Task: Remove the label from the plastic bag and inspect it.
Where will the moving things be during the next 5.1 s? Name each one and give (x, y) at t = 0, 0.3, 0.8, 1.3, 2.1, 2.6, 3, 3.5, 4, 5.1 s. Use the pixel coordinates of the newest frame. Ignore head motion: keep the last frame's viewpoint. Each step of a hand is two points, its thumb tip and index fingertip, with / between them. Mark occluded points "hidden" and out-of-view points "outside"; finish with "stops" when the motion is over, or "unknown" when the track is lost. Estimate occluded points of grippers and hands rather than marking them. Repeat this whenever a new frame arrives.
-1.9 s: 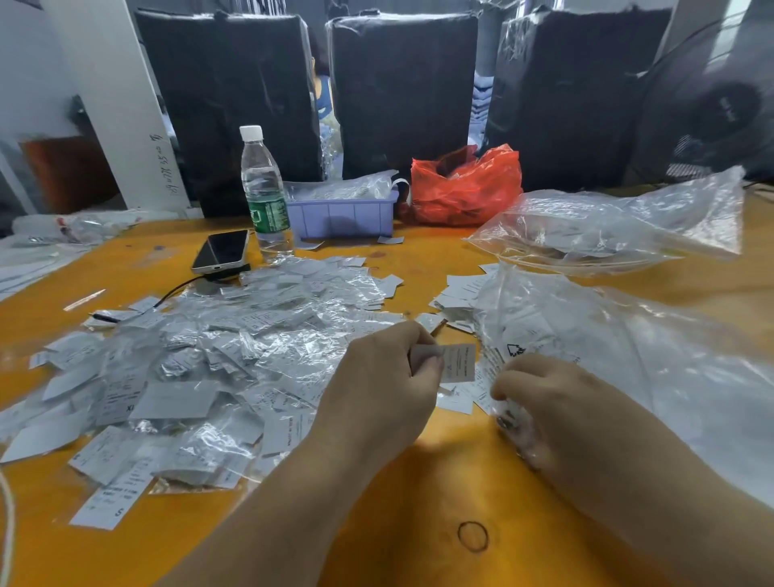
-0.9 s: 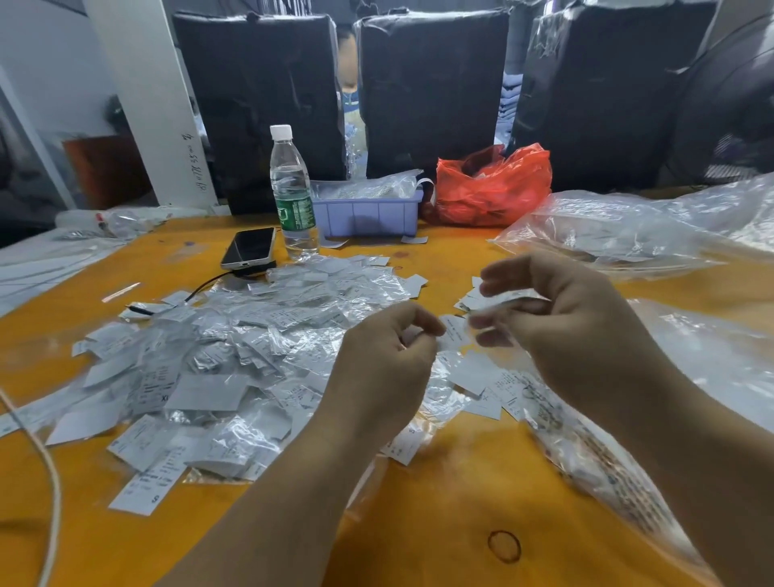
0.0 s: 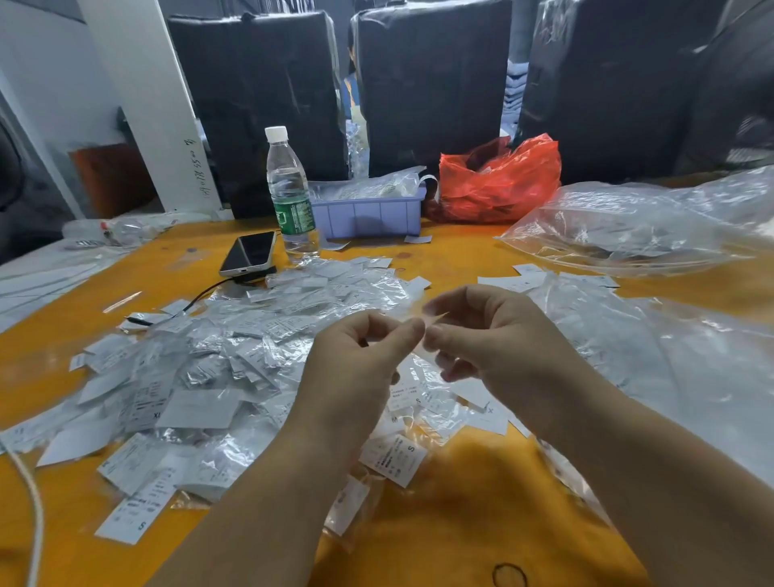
white paper label (M): hidden hidden hidden (407, 305) (399, 311) (411, 299) (410, 338) (424, 353) (443, 377) (445, 378)
small clear plastic bag: (429, 322) (425, 320) (432, 332) (446, 300) (428, 319) (431, 321) (454, 303) (452, 327) (447, 328) (449, 335)
left hand: (427, 318)/(412, 341) (406, 313)/(414, 337) (434, 323)/(427, 332) (411, 310)/(383, 338) (430, 336)/(436, 312) (427, 304)/(438, 312) (414, 335)/(430, 330) (426, 322)/(443, 340) (451, 349)/(461, 372) (461, 345)/(467, 367)
right hand: (420, 333)/(419, 316) (438, 320)/(433, 308) (425, 323)/(414, 331) (446, 302)/(448, 302) (423, 318)/(422, 333) (419, 317)/(420, 337) (452, 299)/(459, 309) (441, 317)/(446, 322) (441, 325)/(444, 324) (445, 337)/(453, 346)

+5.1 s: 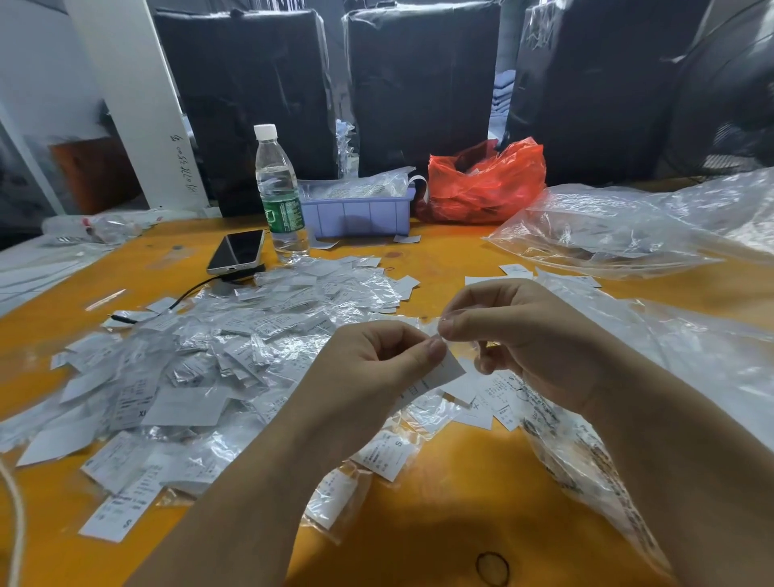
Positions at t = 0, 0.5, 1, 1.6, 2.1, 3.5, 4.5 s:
white paper label (M): (432, 373) (420, 358) (416, 333) (418, 336) (417, 340) (434, 344) (434, 383)
small clear plastic bag: (435, 332) (427, 341) (424, 335) (427, 341) (423, 340) (434, 346) (432, 378)
left hand: (447, 341)/(453, 363) (436, 327)/(436, 351) (410, 332)/(417, 339) (422, 336)/(423, 348) (401, 330)/(407, 337) (429, 338)/(413, 304) (408, 338)/(429, 338)
right hand: (432, 334)/(440, 342) (433, 339)/(426, 345) (427, 326)/(428, 337) (421, 338)/(421, 346) (424, 335)/(422, 341) (415, 325)/(415, 334) (420, 342)/(418, 325)

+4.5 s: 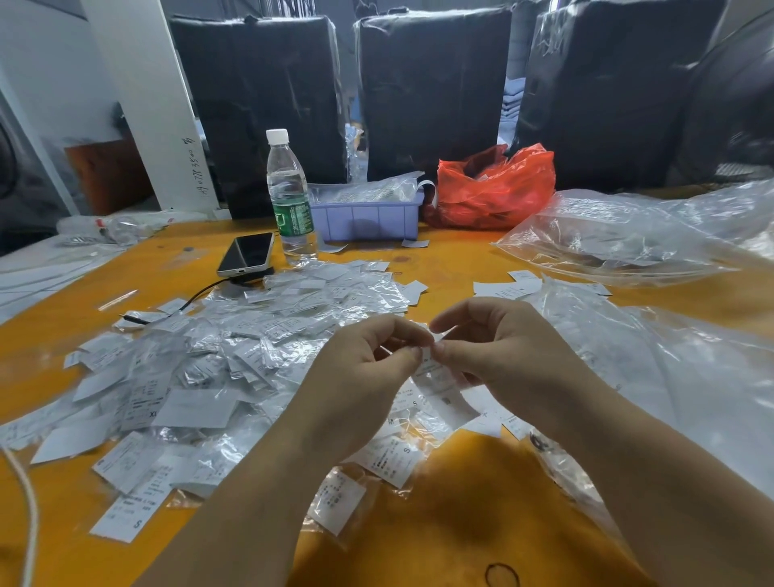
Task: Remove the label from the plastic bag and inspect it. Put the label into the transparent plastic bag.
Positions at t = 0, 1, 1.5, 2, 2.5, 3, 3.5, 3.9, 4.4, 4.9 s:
white paper label (XS): hidden (443, 351) (472, 381) (533, 388) (458, 337) (419, 331) hidden hidden hidden hidden
small clear plastic bag: hidden hidden hidden hidden (527, 323) (474, 341) (470, 340) (443, 315) (458, 325) (456, 313)
left hand: (418, 344)/(439, 345) (427, 345)/(425, 330) (453, 358)/(474, 375) (519, 361)/(526, 383) (440, 331)/(457, 331) (401, 319)/(410, 295) (469, 331)/(471, 360) (458, 315)/(441, 341) (456, 309)/(436, 339) (415, 293)/(412, 320)
right hand: (430, 348)/(428, 331) (450, 342)/(450, 362) (578, 366)/(541, 374) (595, 435)/(609, 439) (526, 292)/(499, 284) (476, 340)/(462, 296) (470, 341)/(460, 303) (449, 343)/(428, 341) (470, 341)/(456, 327) (516, 320)/(517, 305)

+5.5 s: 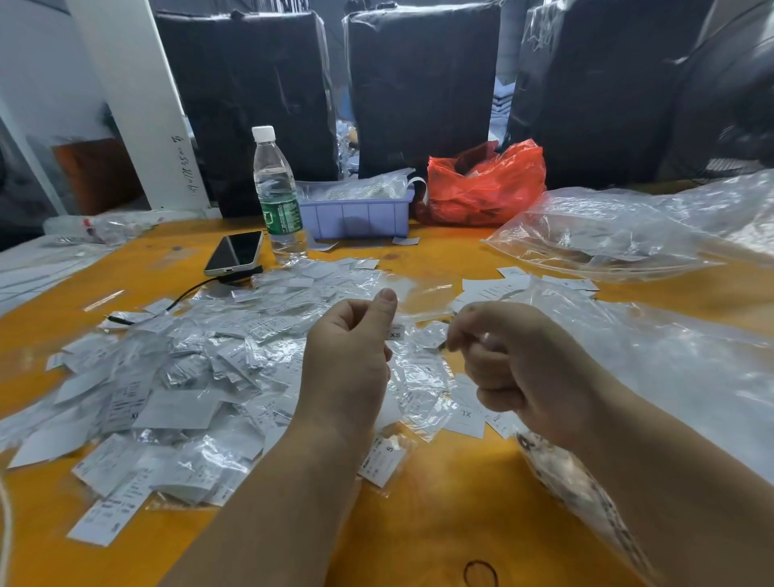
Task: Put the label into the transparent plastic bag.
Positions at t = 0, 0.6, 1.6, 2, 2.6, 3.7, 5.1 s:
white paper label (XS): hidden (439, 352) (444, 338) (392, 292) (416, 300) (437, 308) (457, 294)
small clear plastic bag: (426, 307) (464, 308) (468, 309) (467, 322) (475, 353) (458, 376) (459, 356)
left hand: (387, 285)/(395, 317) (445, 315)/(435, 349) (434, 306)/(443, 330) (389, 293)/(384, 274) (416, 312)/(402, 269) (433, 326)/(433, 291) (432, 320)/(440, 333)
right hand: (442, 333)/(474, 344) (465, 314)/(474, 322) (451, 305)/(449, 316) (441, 333)/(457, 332) (435, 352)/(442, 358) (430, 361)/(425, 370) (454, 311)/(455, 333)

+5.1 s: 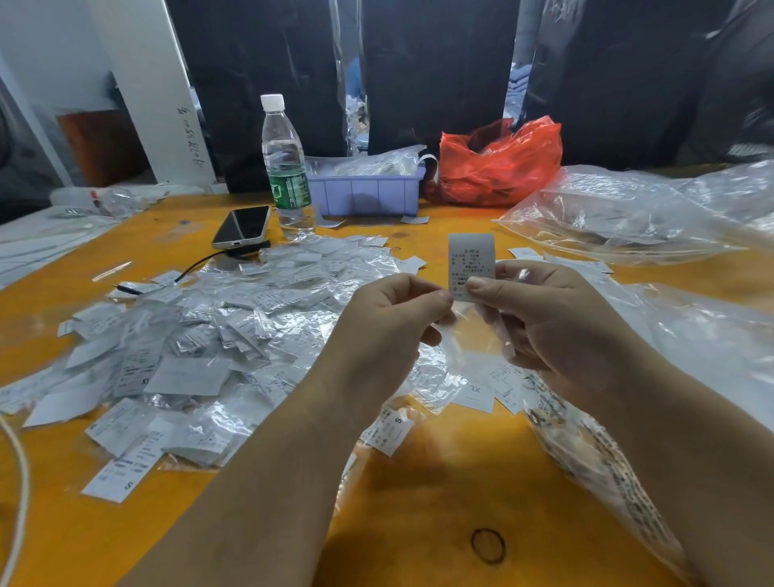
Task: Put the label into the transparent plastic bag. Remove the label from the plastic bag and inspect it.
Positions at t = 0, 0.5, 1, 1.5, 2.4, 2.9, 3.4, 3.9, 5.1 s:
white paper label (XS): (472, 266) (469, 264) (481, 258) (481, 256) (477, 256) (470, 275) (442, 307) (436, 321) hidden
small clear plastic bag: (472, 329) (477, 309) (455, 302) (446, 304) (458, 310) (451, 321) (451, 314) (445, 317) hidden
left hand: (446, 292)/(454, 305) (459, 309)/(460, 312) (437, 288)/(443, 303) (421, 285)/(430, 286) (450, 286)/(453, 298) (454, 294)/(458, 305) (450, 285)/(456, 300) (450, 285)/(453, 302) (418, 326)/(431, 310)
right hand: (468, 284)/(469, 306) (480, 268)/(488, 271) (490, 269)/(500, 273) (492, 266)/(497, 271) (487, 267)/(488, 275) (485, 267)/(494, 281) (470, 284)/(467, 285) (466, 312)/(454, 302) (463, 402)/(469, 369)

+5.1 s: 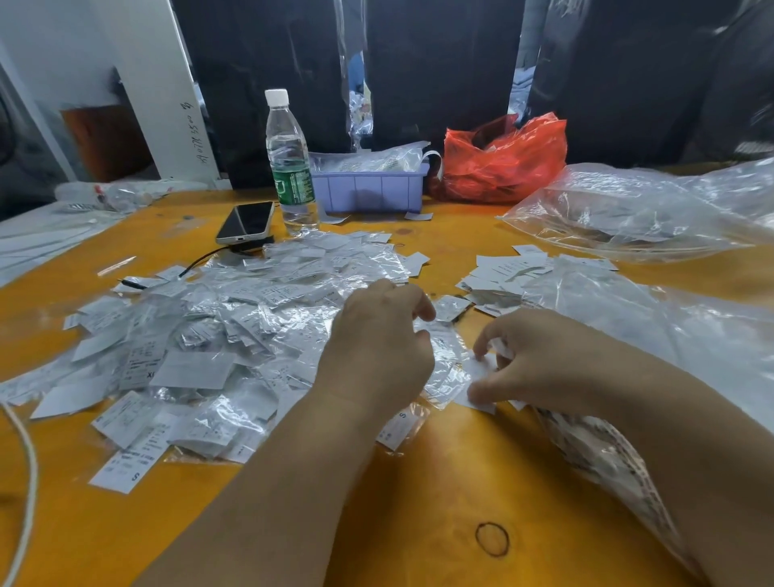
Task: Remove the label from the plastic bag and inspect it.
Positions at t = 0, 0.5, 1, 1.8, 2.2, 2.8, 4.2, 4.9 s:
white paper label (XL): (479, 385) (453, 350) (446, 328) (446, 332) (446, 334) (451, 313) (412, 267) (416, 258)
small clear plastic bag: hidden hidden hidden (474, 306) (466, 300) (480, 283) (450, 313) (469, 305)
left hand: (423, 322)/(435, 305) (448, 317)/(449, 322) (442, 300)/(450, 290) (454, 289)/(467, 318) (452, 292)/(455, 321) (449, 294)/(456, 308) (412, 271)/(410, 261) (419, 266)/(426, 261)
right hand: (467, 398)/(473, 365) (456, 341)/(462, 342) (458, 313)/(456, 277) (446, 321)/(425, 302) (443, 314)/(448, 304) (476, 281)/(495, 285) (455, 334)/(449, 314) (463, 281)/(469, 318)

